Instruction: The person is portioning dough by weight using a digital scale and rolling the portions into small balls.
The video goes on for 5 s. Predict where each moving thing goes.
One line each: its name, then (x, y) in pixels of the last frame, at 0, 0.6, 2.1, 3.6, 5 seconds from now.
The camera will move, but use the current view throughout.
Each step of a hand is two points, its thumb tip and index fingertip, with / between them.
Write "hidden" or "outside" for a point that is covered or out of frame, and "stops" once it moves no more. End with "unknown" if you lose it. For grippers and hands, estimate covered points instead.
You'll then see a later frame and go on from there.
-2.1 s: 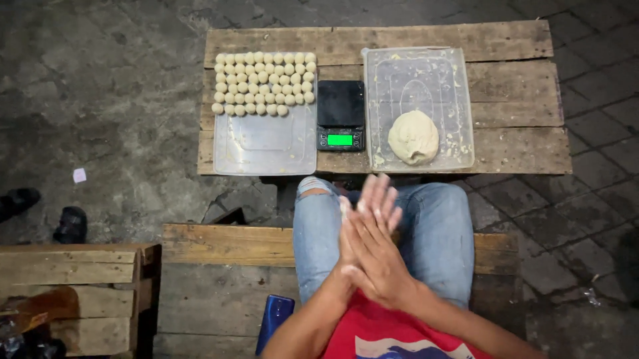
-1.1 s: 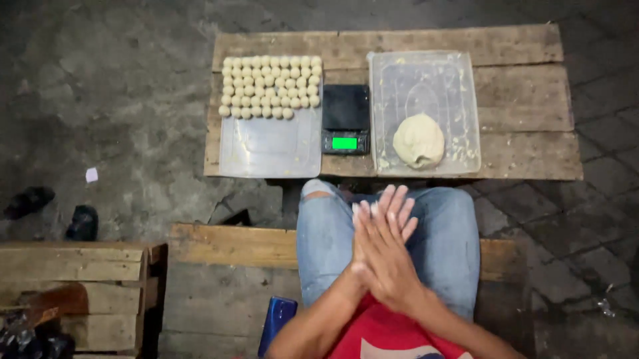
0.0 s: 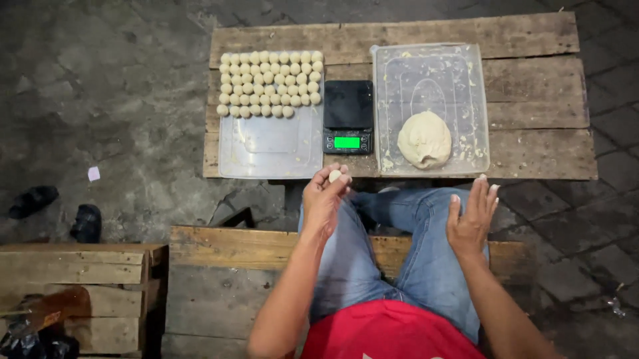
small dough ball: (334, 177) (299, 111) (301, 109) stops
left hand: (347, 176)/(338, 166) (303, 114)/(296, 103) (303, 116)/(291, 106) (410, 176)/(408, 179) (419, 172)/(419, 168)
right hand: (454, 199)/(477, 181) (451, 193)/(468, 177) (459, 197)/(473, 183) (423, 162)/(430, 138) (443, 154)/(452, 146)

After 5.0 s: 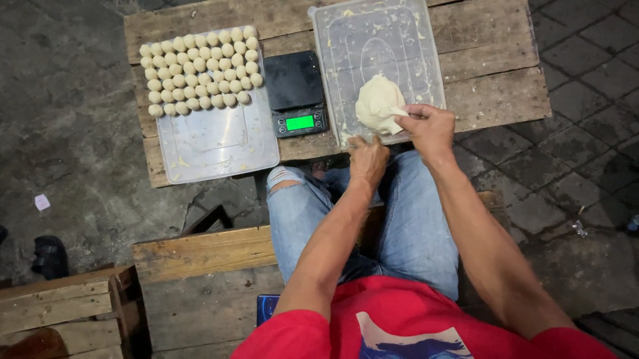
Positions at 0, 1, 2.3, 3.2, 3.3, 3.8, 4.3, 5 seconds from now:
small dough portion: (396, 120) (383, 138) (353, 195) (356, 197) (354, 194) (304, 103) (292, 80) (292, 80)
left hand: (377, 140)/(376, 136) (377, 173)/(365, 159) (349, 198)/(342, 189) (360, 212)/(349, 195) (355, 204)/(347, 193) (303, 108)/(297, 103) (286, 108)/(284, 111) (365, 207)/(354, 213)
right hand: (396, 117)/(404, 107) (413, 139)/(395, 131) (363, 200)/(370, 180) (364, 204)/(365, 192) (363, 204)/(363, 192) (380, 199)/(380, 188) (390, 189)/(391, 184) (377, 121)/(375, 112)

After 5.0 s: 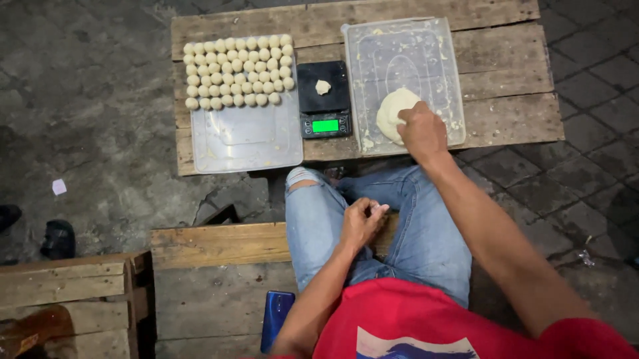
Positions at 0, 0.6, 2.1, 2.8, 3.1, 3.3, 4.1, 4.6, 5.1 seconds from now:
left hand: (385, 207)/(374, 212) (387, 208)/(377, 211) (336, 120)/(331, 122) (324, 99)/(319, 83) (378, 190)/(373, 193) (382, 213)/(380, 216) (384, 210)/(383, 209) (353, 154)/(353, 158) (327, 90)/(316, 83)
right hand: (401, 128)/(401, 119) (406, 122)/(414, 116) (408, 184)/(397, 183) (402, 186)/(393, 185) (388, 188)/(388, 186) stops

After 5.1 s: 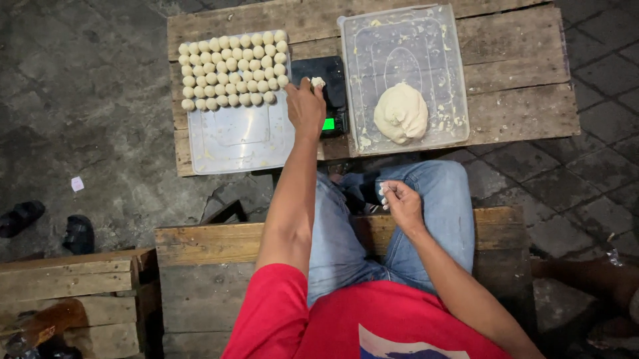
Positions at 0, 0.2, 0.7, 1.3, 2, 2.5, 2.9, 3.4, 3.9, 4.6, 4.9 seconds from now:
small dough portion: (318, 83) (320, 84) (370, 193) (371, 202) (361, 194) hidden hidden hidden hidden hidden (322, 178)
left hand: (319, 89)/(307, 82) (322, 89)/(314, 83) (370, 196)/(367, 189) (365, 200)/(367, 198) (363, 195)/(363, 193) (358, 185)/(371, 177) (354, 197)/(369, 183) (354, 206)/(367, 193) (347, 187)/(358, 176) (355, 191)/(364, 183) (337, 181)/(332, 171)
right hand: (386, 190)/(384, 185) (386, 191)/(384, 186) (376, 195)/(377, 185) (375, 202)/(377, 195) (373, 213)/(370, 198) (361, 217)/(361, 207) (355, 241)/(346, 211) (346, 220)/(339, 176) (328, 265)/(307, 227) (342, 208)/(337, 172) (377, 198)/(378, 172)

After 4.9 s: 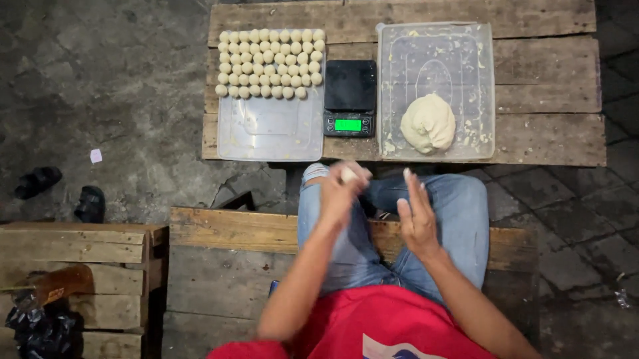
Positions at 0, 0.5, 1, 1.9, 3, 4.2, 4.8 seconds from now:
small dough portion: (348, 176) (316, 91) stops
small dough portion: hidden hidden hidden (445, 144) (449, 174) (405, 211) (382, 205)
left hand: (363, 180)/(359, 170) (317, 96)/(312, 82) (313, 99)/(311, 88) (430, 158)/(444, 129) (417, 176)/(412, 144) (394, 198)/(401, 204) (384, 209)/(389, 202)
right hand: (401, 201)/(406, 176) (399, 207)/(398, 192) (401, 207)/(398, 194) (440, 146)/(446, 135) (470, 183)/(461, 170) (406, 216)/(416, 186) (381, 228)/(385, 215)

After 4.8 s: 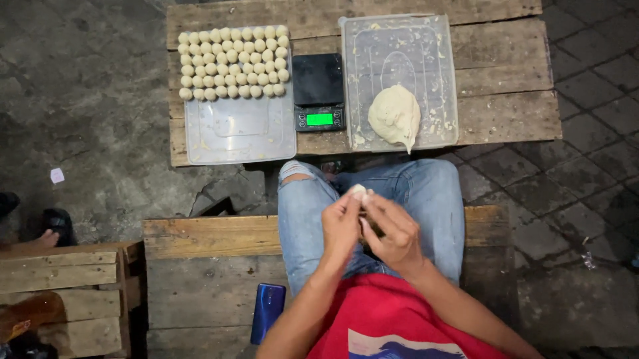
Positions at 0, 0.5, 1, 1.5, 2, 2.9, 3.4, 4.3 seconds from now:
small dough portion: (357, 192) (369, 194) (378, 190) (402, 189) (397, 190) hidden hidden (344, 187)
left hand: (360, 196)/(365, 189) (366, 199)/(367, 178) (321, 136)/(303, 125) (306, 92)/(293, 76) (310, 93)/(298, 78) (396, 186)/(408, 177) (369, 199)/(395, 196) (353, 189)/(349, 175)
right hand: (359, 215)/(361, 202) (375, 201)/(376, 194) (382, 194)/(385, 189) (406, 191)/(407, 189) (401, 191)/(403, 190) (391, 202)/(395, 192) (359, 260)/(352, 193) (418, 172)/(426, 150)

